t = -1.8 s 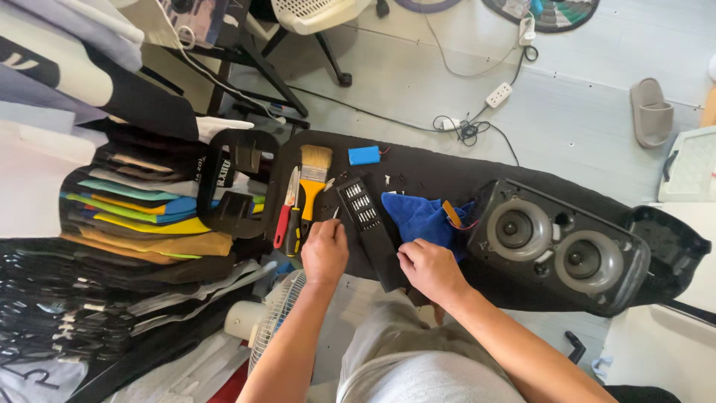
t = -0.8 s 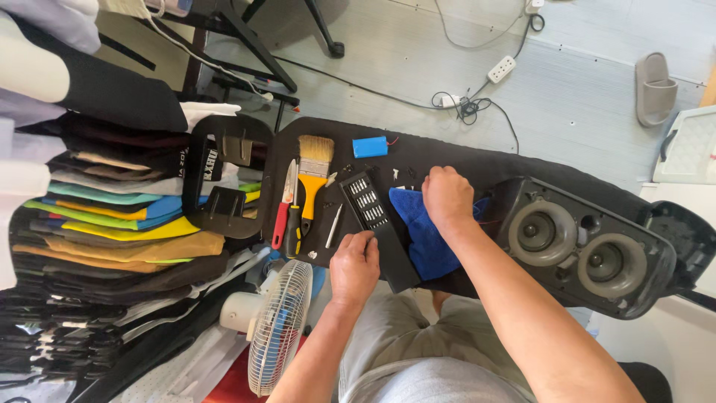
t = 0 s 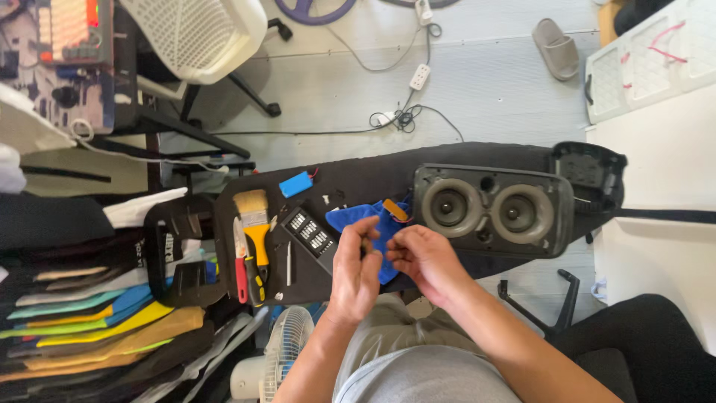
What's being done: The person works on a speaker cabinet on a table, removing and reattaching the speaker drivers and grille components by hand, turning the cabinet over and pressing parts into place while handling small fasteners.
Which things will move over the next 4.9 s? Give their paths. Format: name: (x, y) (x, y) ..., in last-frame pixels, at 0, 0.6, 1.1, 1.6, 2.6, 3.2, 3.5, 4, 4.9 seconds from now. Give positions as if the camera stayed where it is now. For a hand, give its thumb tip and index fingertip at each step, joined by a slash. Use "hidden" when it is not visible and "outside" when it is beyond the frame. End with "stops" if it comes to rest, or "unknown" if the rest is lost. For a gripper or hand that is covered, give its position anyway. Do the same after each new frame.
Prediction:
black twin-driver speaker cabinet: (489, 210) (489, 210) (489, 210) (489, 210) (521, 285) (564, 303) (577, 310) (590, 317) (580, 316)
left hand: (372, 247)/(374, 222) (457, 185)/(456, 169) (474, 205)/(480, 177) (496, 231)/(505, 217) (560, 243)/(575, 227) (604, 249)/(631, 233) (615, 257)/(641, 244) (628, 266)/(650, 256) (618, 352)/(634, 337)
right hand: (402, 234)/(399, 238) (502, 231)/(489, 241) (487, 248)/(495, 242) (499, 267)/(507, 262) (525, 272)/(545, 244) (555, 279)/(575, 251) (565, 286)/(583, 256) (574, 291)/(590, 261) (601, 280)/(579, 263)

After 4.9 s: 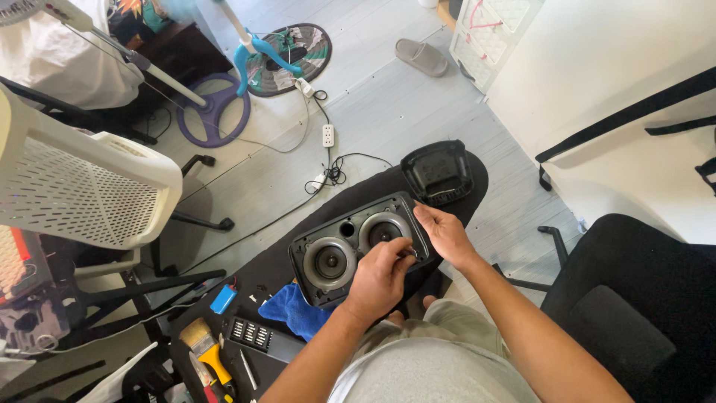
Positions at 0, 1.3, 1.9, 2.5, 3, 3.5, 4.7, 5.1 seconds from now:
black twin-driver speaker cabinet: (360, 249) (373, 245) (380, 245) (391, 239) (395, 237) (397, 233) (398, 236) (401, 246)
left hand: (411, 259)/(408, 243) (449, 264)/(451, 252) (300, 237)/(287, 233) (328, 234)/(327, 224) (328, 227)/(322, 222) (329, 222)/(328, 206) (327, 219)/(324, 206) (314, 243)/(299, 238)
right hand: (418, 210)/(413, 205) (431, 209)/(428, 203) (373, 256)/(373, 234) (370, 259)/(370, 226) (372, 254)/(372, 224) (345, 238)/(346, 220) (357, 241)/(351, 219) (360, 248)/(348, 226)

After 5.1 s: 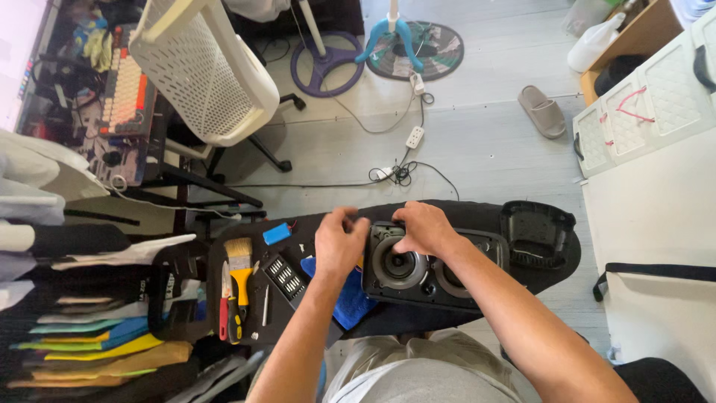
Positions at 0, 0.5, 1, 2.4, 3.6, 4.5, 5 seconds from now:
black twin-driver speaker cabinet: (432, 266) (448, 265) (436, 275) (439, 294) (436, 281) (452, 286) (452, 280)
left hand: (365, 221)/(354, 210) (387, 275)/(379, 250) (370, 291)/(370, 264) (386, 296)/(375, 274) (381, 283)/(369, 274) (408, 252)/(390, 238) (390, 233)/(371, 226)
right hand: (399, 248)/(397, 223) (406, 279)/(410, 247) (399, 288)/(401, 252) (390, 290)/(385, 245) (418, 314)/(434, 291) (447, 264)/(456, 251) (439, 253)/(444, 237)

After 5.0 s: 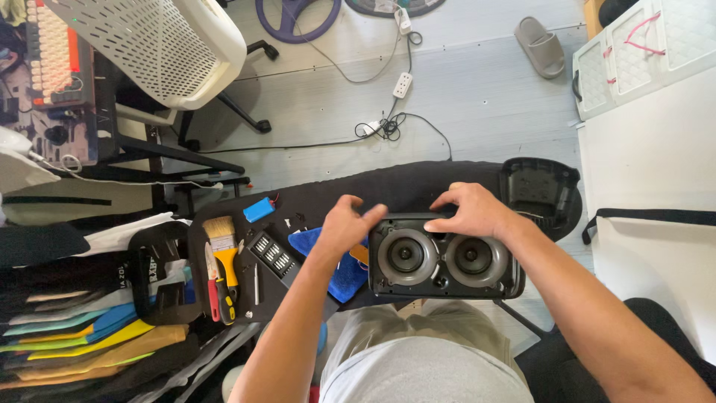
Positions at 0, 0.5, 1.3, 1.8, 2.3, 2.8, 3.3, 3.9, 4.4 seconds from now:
left hand: (377, 210)/(357, 201) (349, 201)/(349, 198) (392, 221)/(386, 209) (388, 223)/(384, 209) (390, 224)/(387, 212) (393, 232)/(409, 207) (396, 229)/(400, 213) (391, 226)/(398, 207) (397, 225)/(387, 226)
right hand: (431, 229)/(435, 210) (398, 225)/(397, 215) (394, 228)/(394, 216) (394, 231)/(395, 215) (395, 234)/(397, 215) (399, 234)/(403, 218) (396, 233)/(399, 216) (396, 228)/(396, 215) (399, 219)/(396, 216)

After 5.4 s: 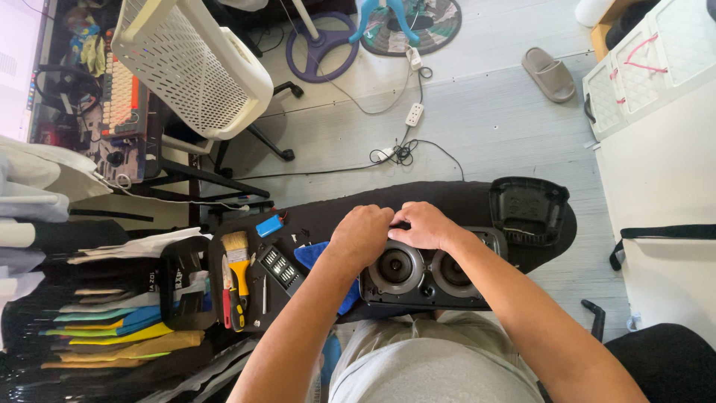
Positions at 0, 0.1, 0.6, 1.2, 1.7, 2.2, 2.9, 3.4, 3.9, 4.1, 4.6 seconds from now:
left hand: (383, 230)/(385, 222) (382, 230)/(379, 224) (380, 233)/(378, 230) (379, 222)/(366, 235) (376, 233)/(377, 227) (378, 230)/(367, 236) (373, 238)/(381, 233) (376, 238)/(373, 234) (340, 235)/(339, 216) (366, 247)/(363, 238) (365, 230)/(355, 228)
right hand: (391, 235)/(393, 227) (391, 235)/(392, 226) (392, 235)/(391, 227) (389, 235)/(390, 226) (388, 236)/(389, 227) (388, 237)/(390, 228) (387, 237)/(390, 229) (388, 238)/(389, 228) (392, 237)/(394, 228) (403, 224)/(405, 219) (481, 222)/(466, 224)

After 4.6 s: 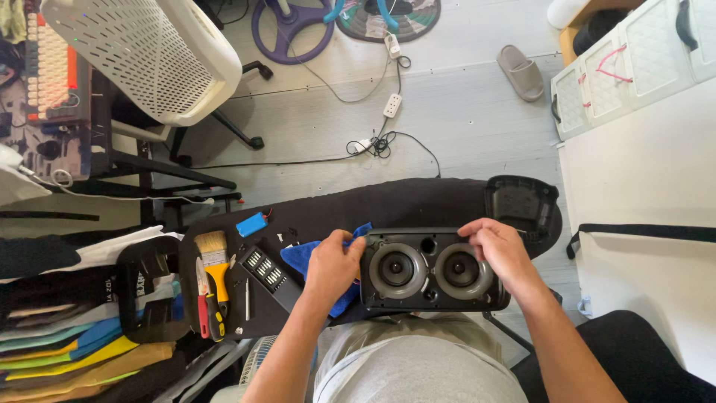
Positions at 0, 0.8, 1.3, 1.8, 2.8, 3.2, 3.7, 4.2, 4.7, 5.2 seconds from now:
black twin-driver speaker cabinet: (432, 270) (437, 267) (434, 268) (444, 266) (452, 250) (457, 249) (411, 261) (424, 267) (406, 262) (399, 262)
left hand: (362, 240)/(349, 236) (376, 283)/(370, 278) (379, 286)/(360, 287) (384, 278)/(371, 281) (384, 234)/(383, 226) (404, 241)/(386, 234) (394, 235)/(381, 213) (409, 252)/(396, 229) (379, 248)/(369, 228) (370, 250)/(361, 231)
right hand: (475, 232)/(460, 233) (503, 239)/(508, 243) (471, 242)/(483, 228) (403, 264)/(404, 242) (371, 270)/(404, 212) (425, 271)/(432, 216) (452, 289)/(465, 222) (463, 247)/(467, 225) (434, 245)/(441, 230) (421, 247)/(430, 229)

